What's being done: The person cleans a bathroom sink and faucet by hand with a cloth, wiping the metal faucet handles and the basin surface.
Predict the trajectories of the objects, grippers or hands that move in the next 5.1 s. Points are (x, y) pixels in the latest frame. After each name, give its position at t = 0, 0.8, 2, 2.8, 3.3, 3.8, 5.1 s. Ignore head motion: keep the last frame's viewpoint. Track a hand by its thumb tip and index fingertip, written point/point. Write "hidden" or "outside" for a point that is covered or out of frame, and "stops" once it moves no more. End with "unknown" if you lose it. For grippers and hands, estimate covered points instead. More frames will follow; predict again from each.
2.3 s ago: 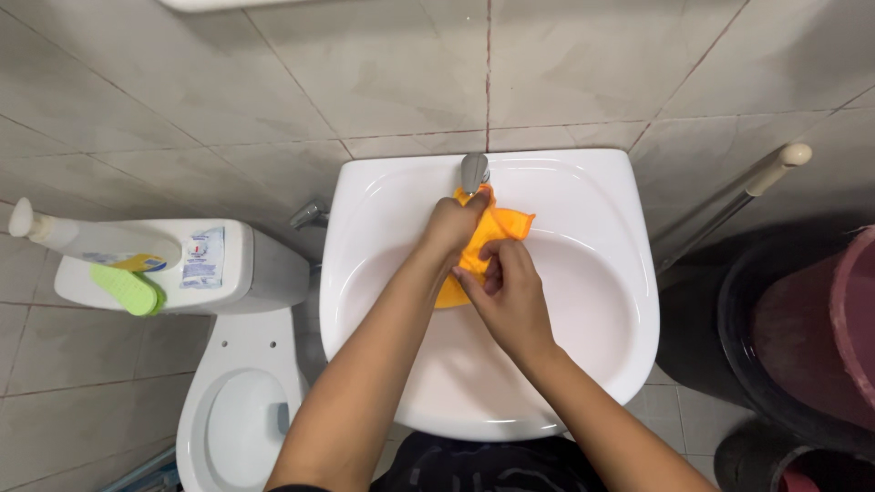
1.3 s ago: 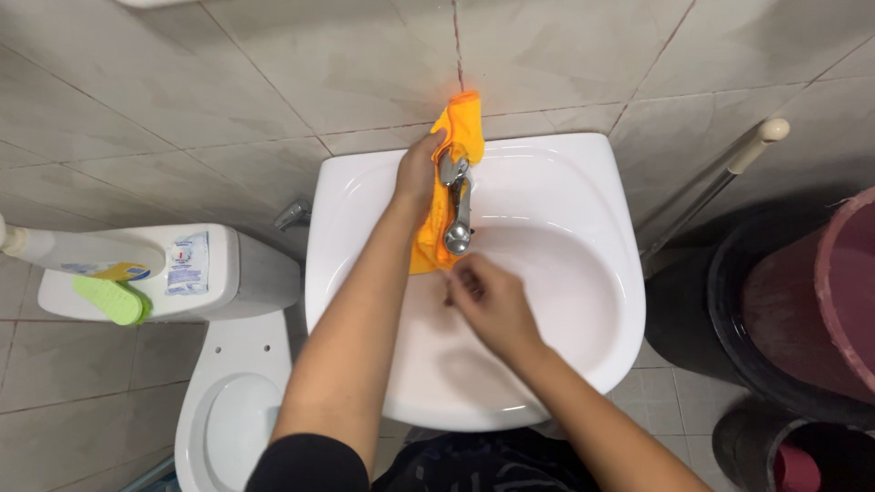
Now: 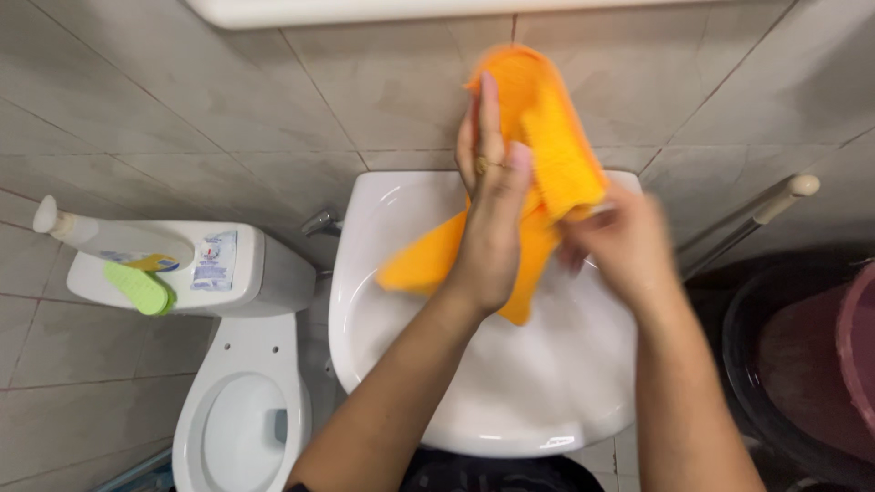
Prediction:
orange cleaning cloth: (530, 184) (491, 216) (504, 213) (503, 228) (507, 242) (470, 206) (472, 255)
left hand: (507, 163)/(479, 101) (425, 232)/(403, 200) (396, 241)/(406, 236) (434, 209)/(439, 200) (487, 218)/(483, 216) (441, 160)/(473, 152) (490, 294)/(496, 278)
right hand: (567, 214)/(570, 191) (519, 171)/(495, 166) (504, 144)/(488, 147) (523, 143)/(549, 170) (453, 277)/(458, 261) (510, 203)/(516, 199) (573, 270)/(554, 253)

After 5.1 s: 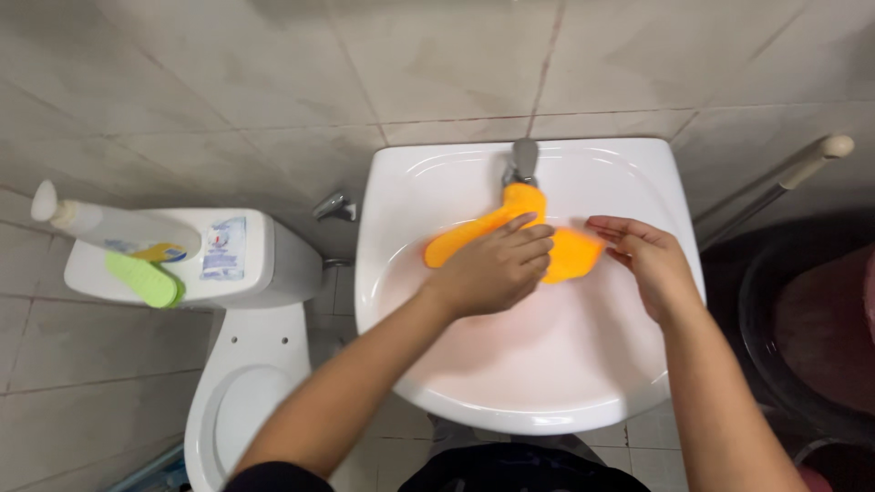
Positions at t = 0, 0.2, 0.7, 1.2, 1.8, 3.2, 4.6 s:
orange cleaning cloth: (517, 230) (478, 228) (477, 233) (520, 278) (618, 285) (552, 216) (549, 213)
left hand: (538, 270)/(543, 253) (545, 244)/(540, 220) (520, 227)/(520, 189) (532, 308)/(537, 277) (640, 309)/(595, 274) (583, 310)/(582, 272) (444, 226)/(451, 203)
right hand: (618, 242)/(595, 225) (611, 247)/(586, 229) (563, 255)/(539, 250) (547, 328)/(539, 328) (642, 276)/(611, 263) (511, 190)/(533, 166) (539, 166)/(526, 165)

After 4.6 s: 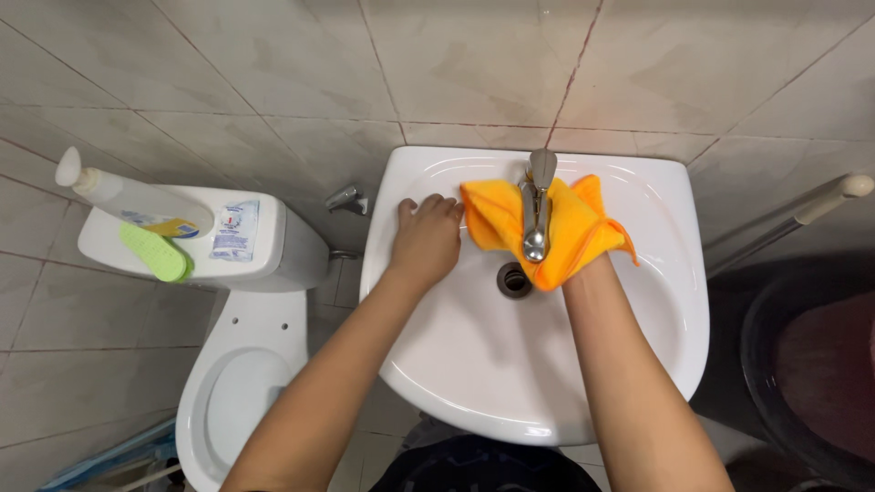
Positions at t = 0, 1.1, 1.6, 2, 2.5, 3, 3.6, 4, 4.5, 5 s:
orange cleaning cloth: (554, 228) (555, 221) (624, 232) (590, 195) (588, 191) (579, 187) (575, 194) (579, 223) (585, 237) (496, 253)
left hand: (448, 230)/(458, 208) (453, 245)/(452, 211) (455, 244)/(452, 212) (461, 249)/(453, 213) (459, 250)/(454, 213) (460, 253)/(454, 212) (465, 259)/(456, 213) (467, 259)/(459, 213) (467, 257)/(460, 210) (423, 226)/(436, 195)
right hand: (549, 181)/(536, 178) (540, 199)/(538, 179) (573, 208)/(572, 182) (539, 170)/(543, 142) (540, 178)/(545, 139) (537, 156)/(534, 138) (549, 155)/(544, 144) (558, 189)/(554, 178) (546, 207)/(536, 203) (475, 228)/(464, 223)

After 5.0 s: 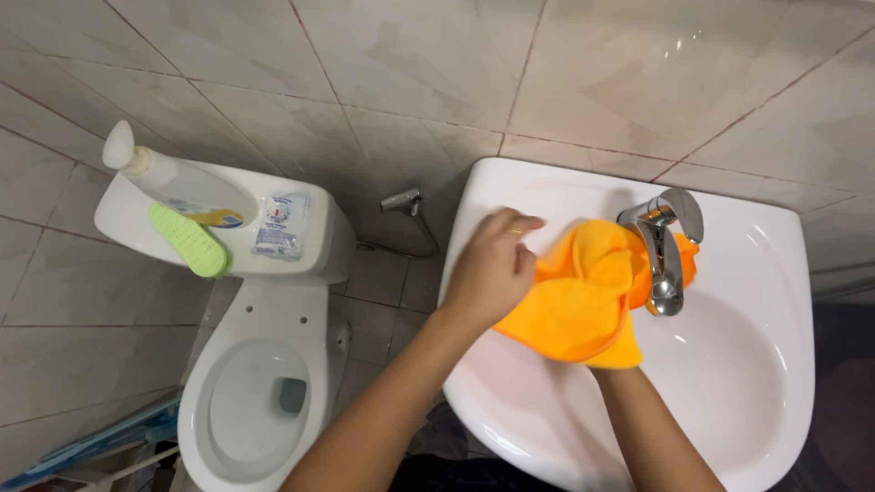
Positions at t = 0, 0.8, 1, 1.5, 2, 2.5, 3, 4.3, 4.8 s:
orange cleaning cloth: (585, 294) (487, 195) (529, 214) (575, 236) (594, 227) (622, 233) (617, 245) (569, 260) (581, 223)
left hand: (517, 257)/(535, 225) (499, 184)/(510, 165) (562, 231)/(566, 219) (619, 246)/(623, 239) (633, 222)/(637, 210) (641, 227)/(648, 220) (647, 220)/(653, 210) (613, 280)/(617, 272) (636, 226)/(641, 219)
right hand: (566, 265)/(550, 256) (568, 345)/(551, 343) (693, 312)/(666, 310) (745, 252)/(716, 243) (710, 292)/(685, 263) (705, 293)/(687, 266) (701, 302)/(685, 267) (703, 301)/(685, 260) (694, 294)/(682, 253)

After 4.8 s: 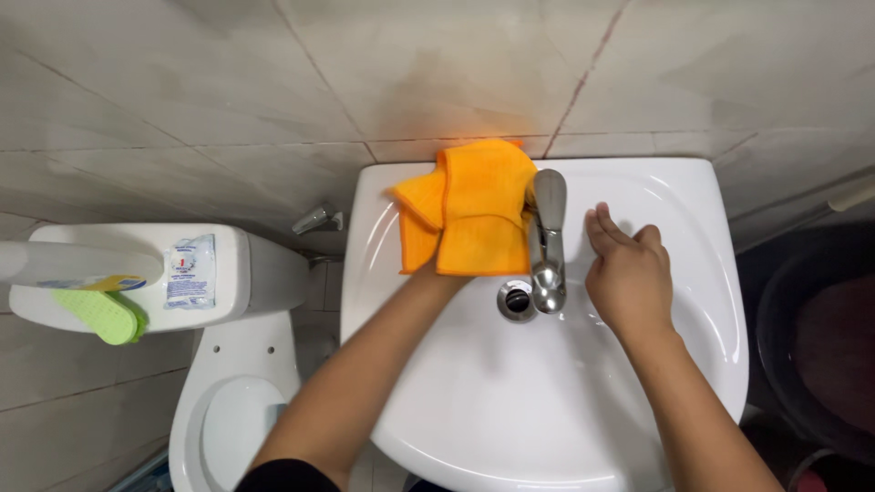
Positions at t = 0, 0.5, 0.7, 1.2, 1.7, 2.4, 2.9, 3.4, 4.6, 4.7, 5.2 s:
orange cleaning cloth: (472, 208) (461, 223) (471, 211) (437, 219) (489, 209) (523, 257) (533, 165) (530, 178) (481, 199) (482, 199) (472, 209)
left hand: (527, 199)/(534, 189) (514, 228)/(521, 220) (527, 201)/(534, 192) (458, 192)/(464, 183) (527, 208)/(528, 198) (550, 249)/(551, 234) (536, 197)/(534, 180) (524, 221)/(526, 207) (480, 169)/(510, 161) (474, 169)/(509, 159) (474, 189)/(496, 182)
right hand: (608, 258)/(588, 215) (600, 250)/(586, 218) (596, 243)/(588, 220) (584, 237)/(584, 214) (582, 242)/(576, 205) (573, 245)/(570, 234) (571, 232)/(563, 226) (573, 236)/(582, 231) (580, 251)/(585, 202) stops

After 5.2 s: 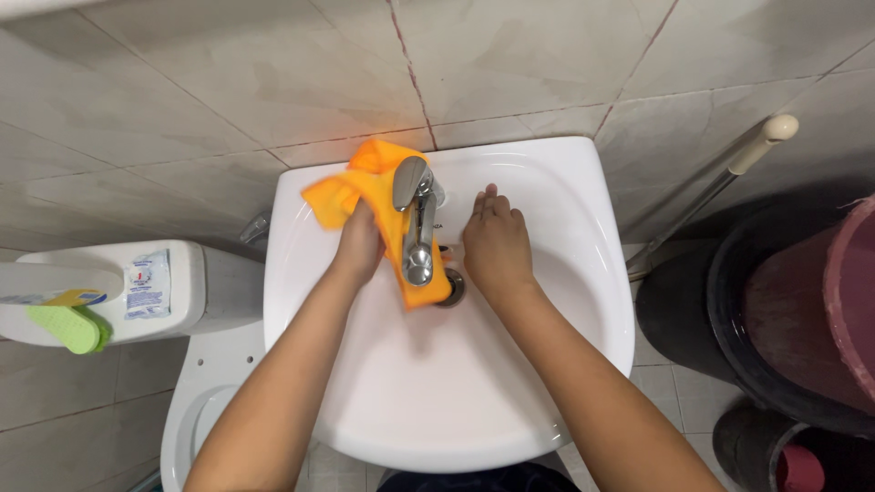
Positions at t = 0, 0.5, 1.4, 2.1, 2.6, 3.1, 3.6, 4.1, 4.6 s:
orange cleaning cloth: (380, 205) (393, 180) (385, 241) (394, 236) (314, 256) (320, 311) (322, 261) (313, 300) (391, 216)
left hand: (376, 186)/(402, 179) (384, 124)/(419, 135) (355, 223)/(391, 213) (388, 233)/(412, 215) (349, 227)/(332, 216) (338, 281)/(324, 267) (342, 235)/(307, 201) (348, 308)/(314, 260) (394, 222)/(406, 186)
right hand: (488, 239)/(486, 191) (490, 239)/(484, 190) (488, 231)/(486, 191) (492, 228)/(491, 191) (506, 232)/(487, 194) (506, 229)/(489, 195) (505, 221)/(505, 189) (496, 224)/(502, 184) (500, 234)/(502, 184)

